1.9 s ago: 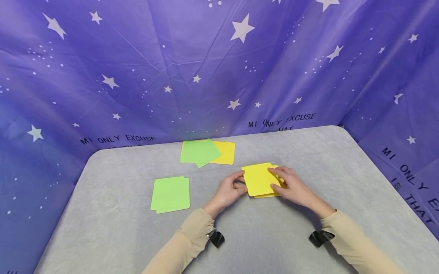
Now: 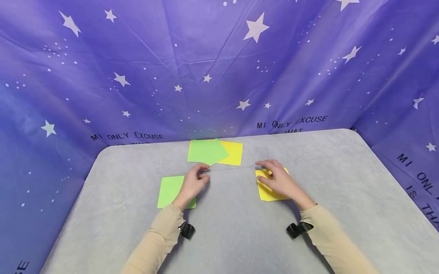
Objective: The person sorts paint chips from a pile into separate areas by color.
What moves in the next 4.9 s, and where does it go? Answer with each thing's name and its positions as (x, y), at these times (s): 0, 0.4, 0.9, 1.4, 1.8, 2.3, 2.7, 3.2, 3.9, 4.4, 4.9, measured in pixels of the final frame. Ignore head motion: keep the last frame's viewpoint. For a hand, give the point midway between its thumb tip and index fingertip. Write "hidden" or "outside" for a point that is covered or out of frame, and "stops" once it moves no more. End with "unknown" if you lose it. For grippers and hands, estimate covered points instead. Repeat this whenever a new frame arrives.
green paint chip: (202, 151) (202, 151) (202, 151) (204, 151) (207, 152) (210, 154) (214, 158) (218, 163) (214, 172) (204, 178) (190, 184)
left hand: (212, 173) (198, 163) (193, 156) (194, 156) (197, 159) (199, 160) (201, 163) (205, 168) (201, 176) (191, 182) (179, 189)
right hand: (261, 171) (246, 165) (228, 159) (219, 157) (221, 153) (227, 155) (231, 158) (234, 165) (229, 174) (218, 180) (205, 186)

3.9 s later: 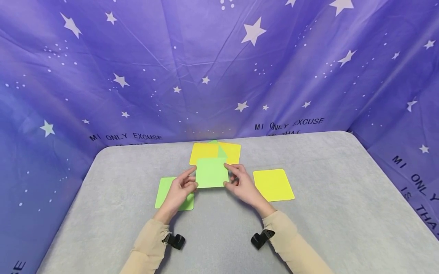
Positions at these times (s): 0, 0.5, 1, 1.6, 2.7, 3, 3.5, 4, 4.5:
green paint chip: (212, 173) (201, 178) (188, 184) (176, 191) (174, 196) stops
left hand: (199, 177) (189, 183) (178, 190) (167, 198) (169, 195) (179, 190) (189, 179) (192, 163) (194, 158)
right hand: (227, 175) (216, 180) (202, 186) (191, 194) (198, 191) (205, 186) (216, 177) (217, 162) (217, 157)

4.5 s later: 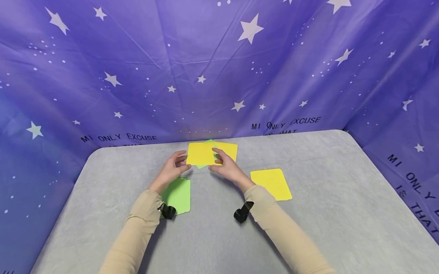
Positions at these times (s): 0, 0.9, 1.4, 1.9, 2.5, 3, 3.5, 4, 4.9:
yellow paint chip: (201, 154) (206, 162) (213, 170) (220, 177) (229, 179) (242, 180) (258, 183) (272, 181) (272, 180)
left hand: (190, 159) (196, 166) (201, 174) (209, 181) (219, 182) (232, 183) (249, 186) (263, 184) (241, 181)
right hand: (213, 158) (221, 164) (227, 170) (233, 176) (241, 179) (253, 180) (271, 184) (285, 182) (285, 182)

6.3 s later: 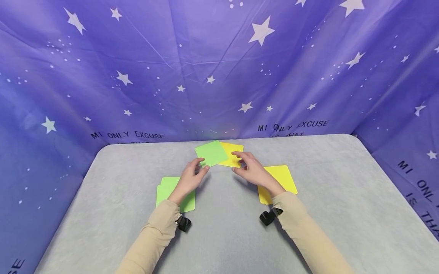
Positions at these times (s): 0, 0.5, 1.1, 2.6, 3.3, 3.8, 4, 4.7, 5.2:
green paint chip: (211, 154) (211, 153) (219, 160) (224, 179) (204, 184) (186, 186) (179, 186) (179, 193) (179, 193)
left hand: (209, 163) (206, 159) (207, 162) (213, 180) (192, 185) (174, 187) (168, 189) (175, 188) (192, 182)
right hand: (236, 161) (225, 152) (233, 158) (239, 181) (218, 185) (200, 185) (194, 186) (216, 183) (232, 175)

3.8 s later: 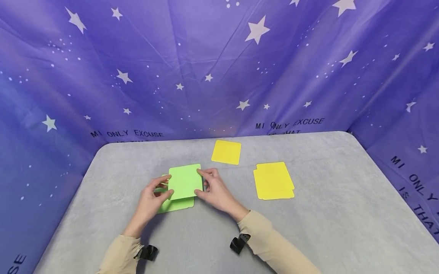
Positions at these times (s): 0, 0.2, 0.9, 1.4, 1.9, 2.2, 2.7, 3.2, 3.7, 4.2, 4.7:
green paint chip: (185, 182) (179, 182) (178, 188) stops
yellow paint chip: (226, 152) (226, 152) (226, 152) (226, 152) (226, 152) (226, 152) (230, 152) (230, 157) (232, 163) (235, 167) (242, 172)
left hand: (174, 184) (167, 186) (174, 185) (191, 178) (210, 168) (216, 159) (221, 152) (221, 157) (219, 162) (225, 170) (231, 174)
right hand: (198, 181) (193, 182) (214, 179) (230, 171) (240, 162) (242, 156) (242, 152) (242, 157) (244, 163) (245, 169) (252, 175)

